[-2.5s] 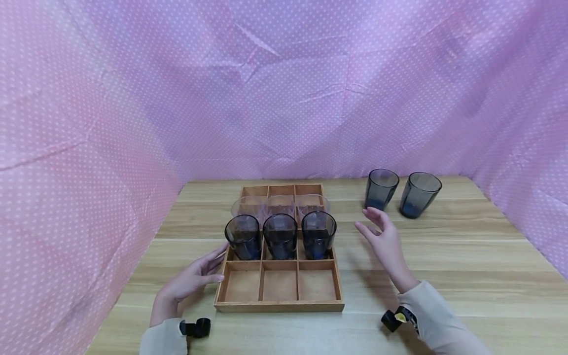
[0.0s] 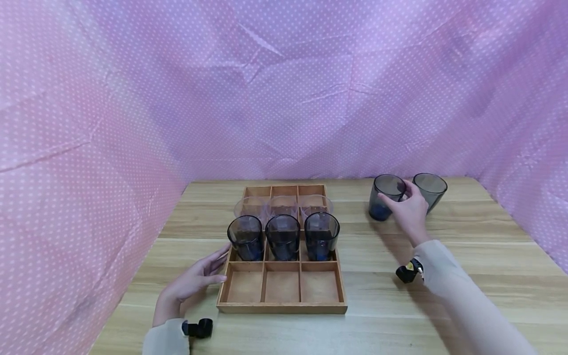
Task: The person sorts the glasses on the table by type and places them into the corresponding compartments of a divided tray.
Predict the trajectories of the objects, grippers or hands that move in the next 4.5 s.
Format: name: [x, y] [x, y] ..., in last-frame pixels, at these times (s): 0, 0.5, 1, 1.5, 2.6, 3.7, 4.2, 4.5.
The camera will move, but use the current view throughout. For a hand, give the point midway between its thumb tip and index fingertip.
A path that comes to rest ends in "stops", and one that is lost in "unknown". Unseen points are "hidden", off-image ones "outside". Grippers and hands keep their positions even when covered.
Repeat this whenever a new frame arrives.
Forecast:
dark gray drinking glass: [386, 196] [388, 212] [385, 234] [360, 250] [261, 262] [243, 266] [242, 271] [241, 273]
right hand: [391, 187] [395, 202] [392, 224] [363, 240] [260, 253] [240, 260] [238, 269] [237, 271]

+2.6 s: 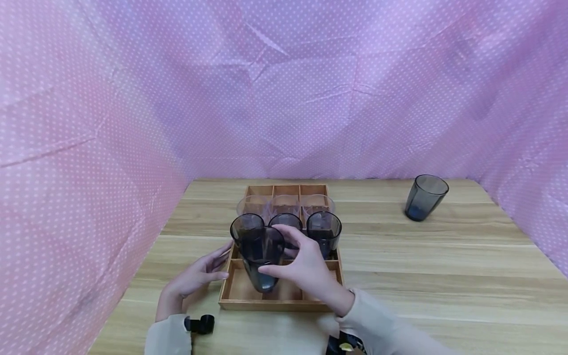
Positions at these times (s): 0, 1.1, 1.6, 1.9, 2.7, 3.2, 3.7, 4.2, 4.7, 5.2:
dark gray drinking glass: [263, 258] [244, 262] [243, 268] stops
right hand: [263, 249] [243, 255] [240, 265] [239, 267] [248, 267] [287, 259] [332, 254] [372, 251] [412, 235] [431, 217]

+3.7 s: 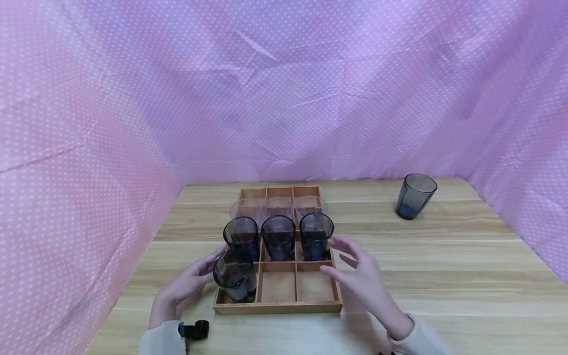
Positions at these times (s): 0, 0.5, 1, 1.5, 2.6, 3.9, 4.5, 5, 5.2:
dark gray drinking glass: [415, 196] [415, 196] [415, 196] [415, 196] [415, 196] [408, 229] [372, 255] [343, 262] [324, 264]
right hand: [325, 255] [364, 250] [402, 233] [420, 214] [424, 185] [413, 219] [374, 249] [342, 257] [325, 258]

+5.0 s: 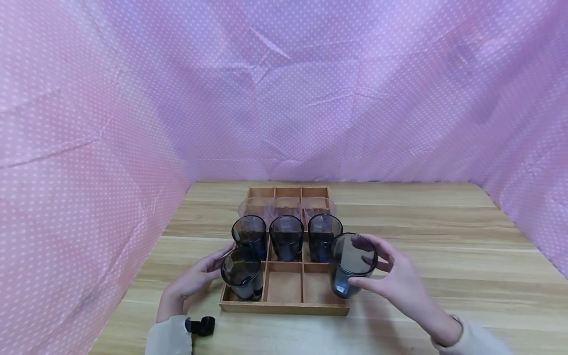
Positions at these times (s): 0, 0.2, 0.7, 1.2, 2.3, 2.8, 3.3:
dark gray drinking glass: [352, 264] [333, 266] [303, 265] [290, 266] [286, 274] stops
right hand: [350, 259] [333, 260] [301, 260] [289, 261] [283, 275] [285, 274] [305, 268]

